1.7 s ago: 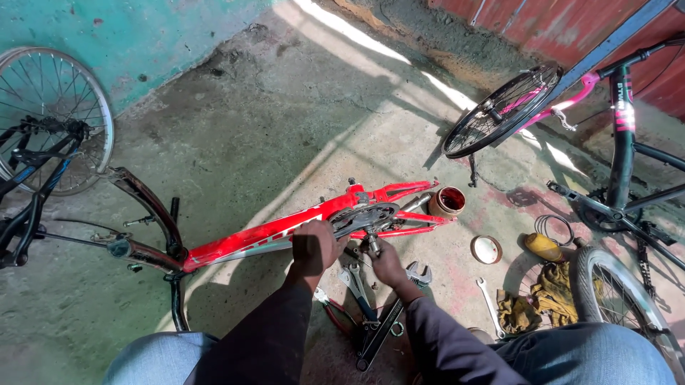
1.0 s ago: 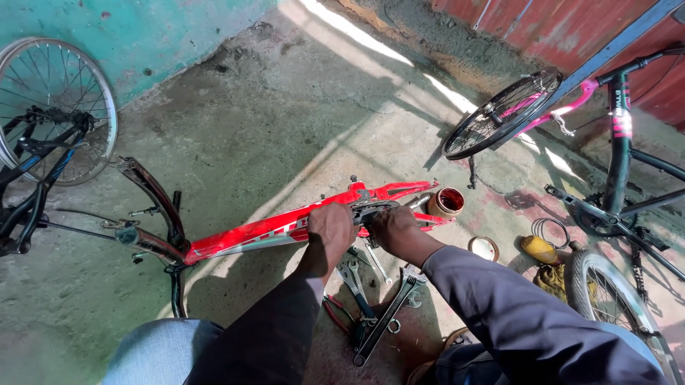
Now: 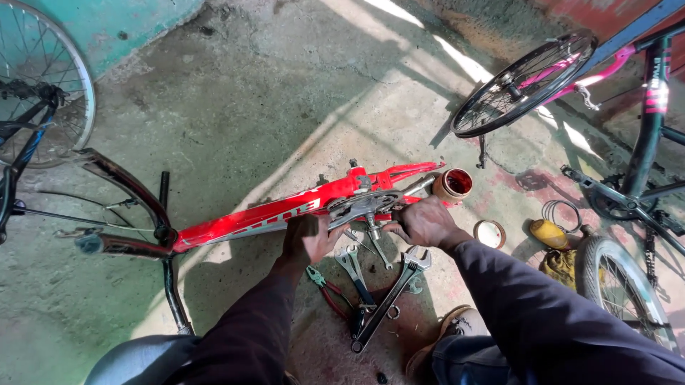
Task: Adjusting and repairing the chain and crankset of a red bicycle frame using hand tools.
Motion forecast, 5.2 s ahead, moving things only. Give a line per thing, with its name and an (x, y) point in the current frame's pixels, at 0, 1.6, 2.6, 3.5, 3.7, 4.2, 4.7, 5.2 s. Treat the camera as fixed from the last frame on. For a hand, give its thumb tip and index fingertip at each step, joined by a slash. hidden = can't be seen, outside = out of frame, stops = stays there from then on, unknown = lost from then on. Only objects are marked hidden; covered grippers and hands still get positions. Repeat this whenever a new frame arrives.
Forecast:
black crankset with chainrings: (364, 206) (361, 218) (365, 214) (364, 216) (362, 213) (361, 211) (349, 218) (365, 216)
crank puller with black handle: (375, 230) (373, 247) (373, 242) (363, 244) (364, 247) (377, 240) (364, 237) (365, 248)
left hand: (345, 225)/(326, 226) (337, 242)/(319, 239) (345, 230)/(330, 229) (349, 234)/(323, 238) (338, 221)/(321, 231) (317, 223)/(307, 228) (319, 235)/(307, 239) (325, 246)/(312, 239)
right hand: (390, 228)/(406, 224) (383, 234)/(405, 234) (386, 243)/(395, 238) (355, 247)/(329, 246) (349, 241)/(326, 246) (445, 230)/(426, 230) (432, 235)/(397, 209) (388, 248)/(352, 237)

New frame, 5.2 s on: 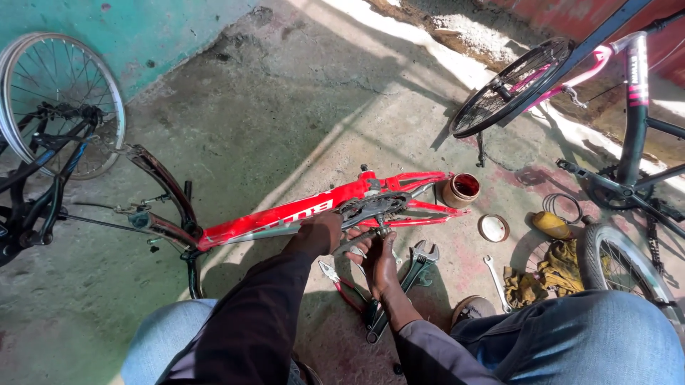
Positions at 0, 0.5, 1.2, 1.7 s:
crank puller with black handle: (375, 233) (381, 223) (387, 228) (382, 232)
left hand: (338, 235)/(326, 231) (348, 222)/(338, 230) (361, 224)/(345, 223) (366, 225)/(352, 224)
right hand: (396, 231)/(362, 225) (420, 231)/(384, 214) (397, 224)/(391, 224) (380, 230)/(365, 230)

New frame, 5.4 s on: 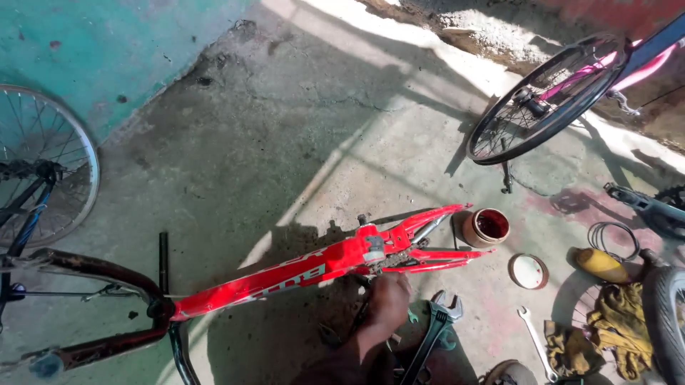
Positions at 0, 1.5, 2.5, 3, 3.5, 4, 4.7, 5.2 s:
black crankset with chainrings: (362, 305) outside outside (330, 371) (309, 340) (312, 329) outside outside
crank puller with black handle: hidden (346, 345) (369, 311) (357, 342) (344, 319) (352, 301) outside (373, 369)
left hand: (407, 279)/(408, 296) (312, 277)/(335, 294) (288, 287)/(295, 284) (241, 272)/(244, 267) (213, 268)/(211, 269) (213, 267)/(213, 263) (262, 275)/(266, 259) (311, 276)/(323, 273)
right hand: outside/(374, 383) (344, 319)/(341, 289) (365, 292)/(373, 296) (367, 343)/(367, 336) (352, 329)/(358, 355) (359, 314)/(366, 340) outside (386, 273)/(377, 293)

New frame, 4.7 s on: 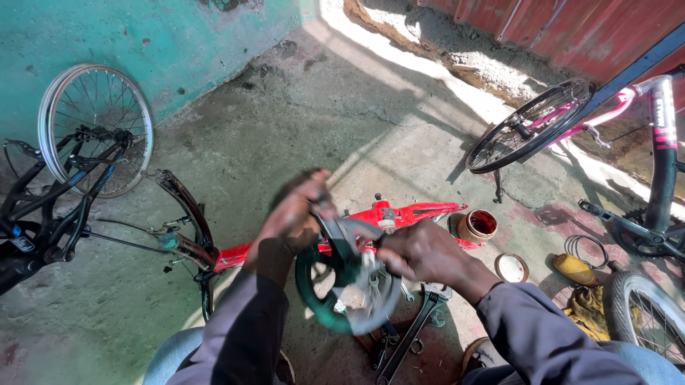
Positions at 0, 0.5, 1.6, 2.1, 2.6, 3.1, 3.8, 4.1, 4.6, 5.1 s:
black crankset with chainrings: (348, 283) (365, 283) (359, 268) (359, 266) (362, 253) (365, 248) (349, 263) (344, 264) (347, 261) (354, 239)
crank puller with black handle: (377, 257) (386, 261) (374, 242) (378, 231) (385, 228) (387, 227) (376, 243) (375, 244) (368, 240) (372, 248)
left hand: (320, 184)/(324, 173) (353, 187)/(361, 187) (362, 192)/(361, 186) (339, 183)/(354, 196) (363, 185)/(372, 191) (356, 181)/(352, 179) (352, 179)/(344, 180) (338, 174)/(333, 178) (329, 169)/(323, 173) (361, 178)/(344, 172)
right hand: (378, 255)/(399, 261) (402, 196)/(393, 211) (369, 251)/(365, 239) (370, 242)/(371, 232) (377, 243)/(378, 227) (374, 243)/(379, 218) (363, 258)/(366, 238) (360, 263)/(361, 236) (364, 265)/(355, 225) (368, 230)/(368, 239)

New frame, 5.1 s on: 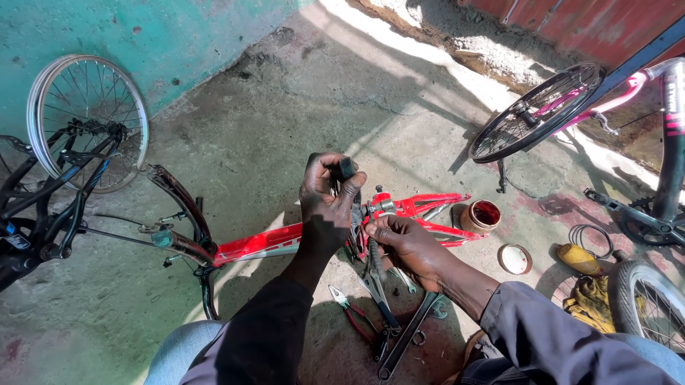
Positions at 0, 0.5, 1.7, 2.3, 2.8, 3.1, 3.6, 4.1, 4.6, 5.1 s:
black crankset with chainrings: (355, 235) (353, 237) (368, 257) (344, 225) (350, 232) (364, 256) (354, 240) (351, 235) (360, 244) (354, 246)
crank puller with black handle: (375, 244) (384, 220) (392, 217) (377, 214) (386, 212) (388, 229) (385, 216) (382, 262) (386, 234) (387, 221)
left hand: (363, 172)/(345, 166) (322, 153)/(315, 159) (380, 188)/(371, 185) (332, 154)/(318, 157) (326, 152)/(321, 154) (366, 174)/(356, 172) (333, 158)/(328, 163) (342, 161)/(330, 168) (352, 164)/(341, 168) (353, 166)/(343, 169)
right hand: (370, 225)/(371, 235) (393, 237)/(391, 236) (382, 206)/(384, 204) (366, 266)/(365, 256) (393, 212)/(386, 226) (387, 213)/(381, 203) (408, 256)/(398, 252) (377, 264)/(375, 274) (379, 254)/(379, 215) (392, 217)/(404, 251)

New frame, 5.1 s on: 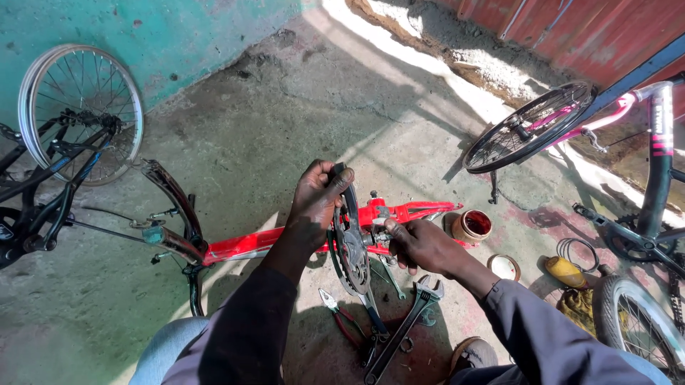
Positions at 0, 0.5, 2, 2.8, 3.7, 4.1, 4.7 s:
black crankset with chainrings: (351, 251) (348, 259) (264, 342) stops
crank puller with black handle: (382, 228) (377, 249) (459, 196) (446, 203) (451, 192) (441, 189) (437, 197)
left hand: (352, 172)/(340, 175) (346, 173)/(337, 178) (389, 254)/(402, 217) (300, 201)/(300, 199) (313, 198)/(314, 200) stops
right hand: (387, 225)/(398, 259) (386, 261)/(382, 241) (462, 213)/(446, 224) (449, 210)/(439, 225) (440, 213)/(429, 225) (448, 203)/(435, 218) (444, 204)/(430, 218)

